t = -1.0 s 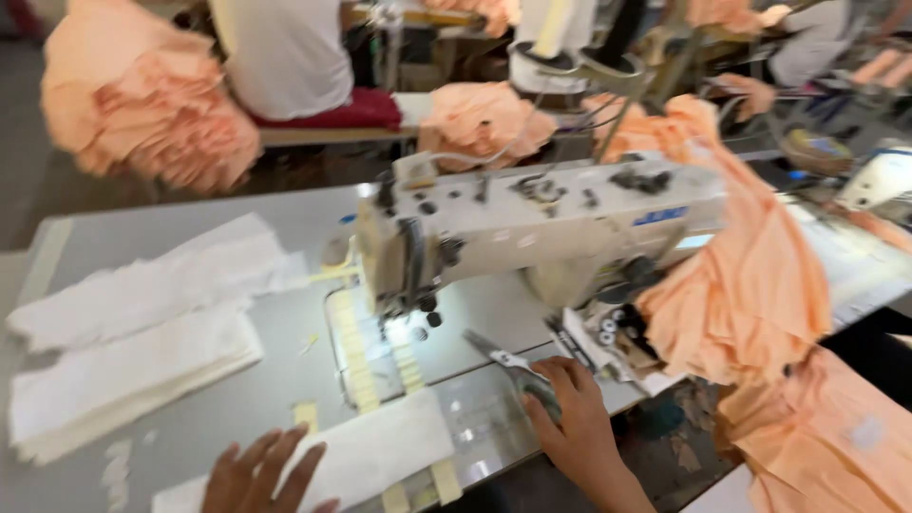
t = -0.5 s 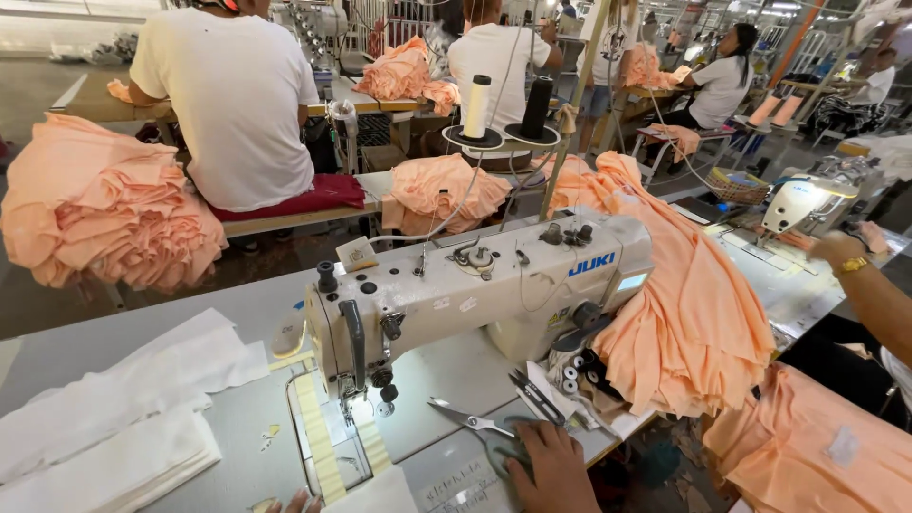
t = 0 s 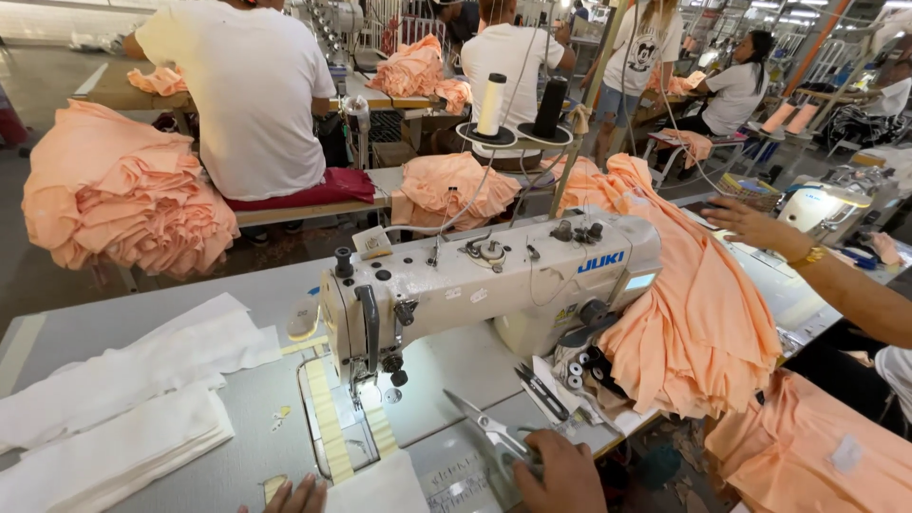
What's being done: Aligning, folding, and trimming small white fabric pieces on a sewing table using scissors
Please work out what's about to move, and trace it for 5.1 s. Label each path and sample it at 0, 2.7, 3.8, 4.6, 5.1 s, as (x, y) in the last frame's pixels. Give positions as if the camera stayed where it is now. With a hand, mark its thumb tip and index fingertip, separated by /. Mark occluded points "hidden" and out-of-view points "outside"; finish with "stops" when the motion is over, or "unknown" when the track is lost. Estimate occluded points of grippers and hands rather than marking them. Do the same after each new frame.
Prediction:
metal scissors with gray-blue handles: (493, 429) outside outside outside outside
white fabric strip: (363, 494) outside outside outside outside
left hand: outside/(325, 483) outside outside outside outside
right hand: (517, 461)/(526, 449) outside outside outside outside

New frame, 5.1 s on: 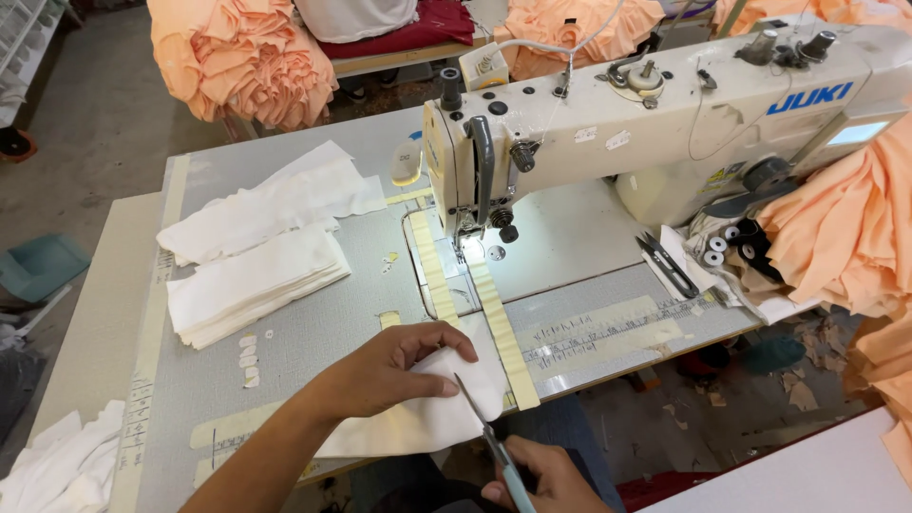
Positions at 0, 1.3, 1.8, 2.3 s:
metal scissors with gray-blue handles: (493, 440) hidden hidden (564, 426)
white fabric strip: (419, 410) hidden hidden (472, 355)

